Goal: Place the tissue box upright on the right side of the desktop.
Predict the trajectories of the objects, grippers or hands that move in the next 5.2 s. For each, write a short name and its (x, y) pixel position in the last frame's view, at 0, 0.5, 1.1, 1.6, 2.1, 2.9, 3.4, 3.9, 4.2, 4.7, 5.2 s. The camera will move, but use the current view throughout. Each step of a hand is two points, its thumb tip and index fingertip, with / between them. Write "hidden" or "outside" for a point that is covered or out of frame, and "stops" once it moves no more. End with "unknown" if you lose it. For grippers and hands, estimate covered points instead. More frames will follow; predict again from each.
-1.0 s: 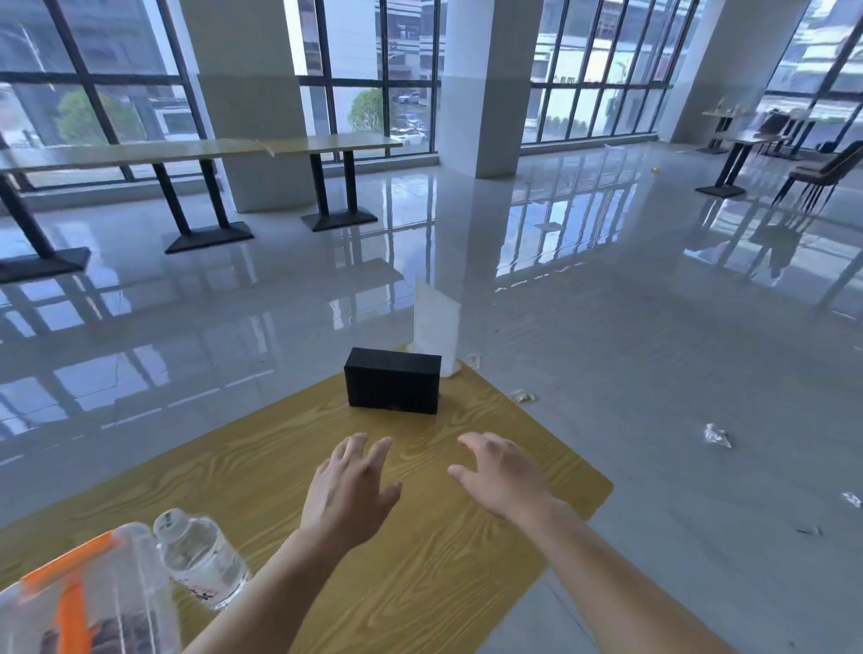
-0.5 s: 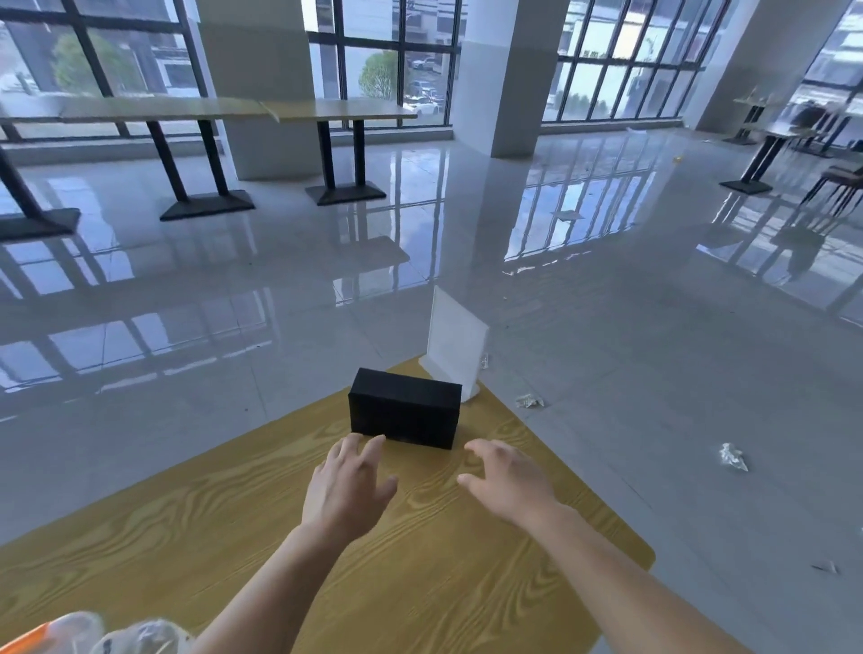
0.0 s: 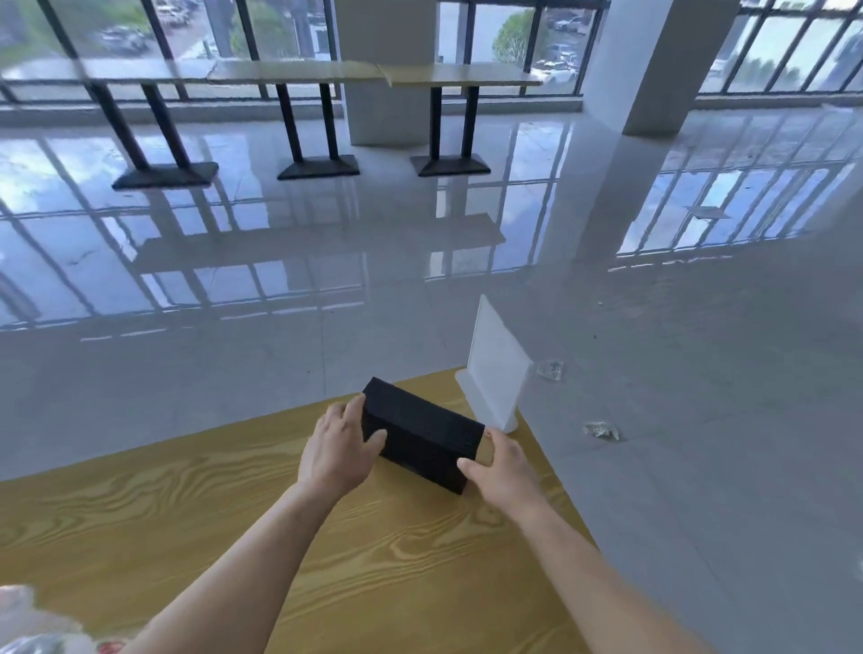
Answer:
black tissue box: (421, 434) (420, 433) (412, 511) (421, 524) (427, 514) (421, 445) (416, 421) stops
left hand: (381, 427)/(358, 393) (385, 398)/(376, 403) (343, 518)/(340, 529) (384, 569)/(340, 526) (407, 564)/(355, 506) (404, 480)/(380, 449) (398, 455)/(375, 427) (397, 451)/(376, 423) (395, 450)/(374, 423) (394, 448)/(373, 420) (389, 444)/(365, 411)
right hand: (462, 455)/(483, 430) (462, 426)/(468, 420) (468, 542)/(464, 505) (485, 545)/(493, 488) (477, 534)/(491, 477) (469, 457)/(479, 419) (462, 432)/(470, 417) (463, 426)/(467, 396) (462, 427)/(468, 397) (462, 427)/(469, 397) (490, 404)/(481, 400)

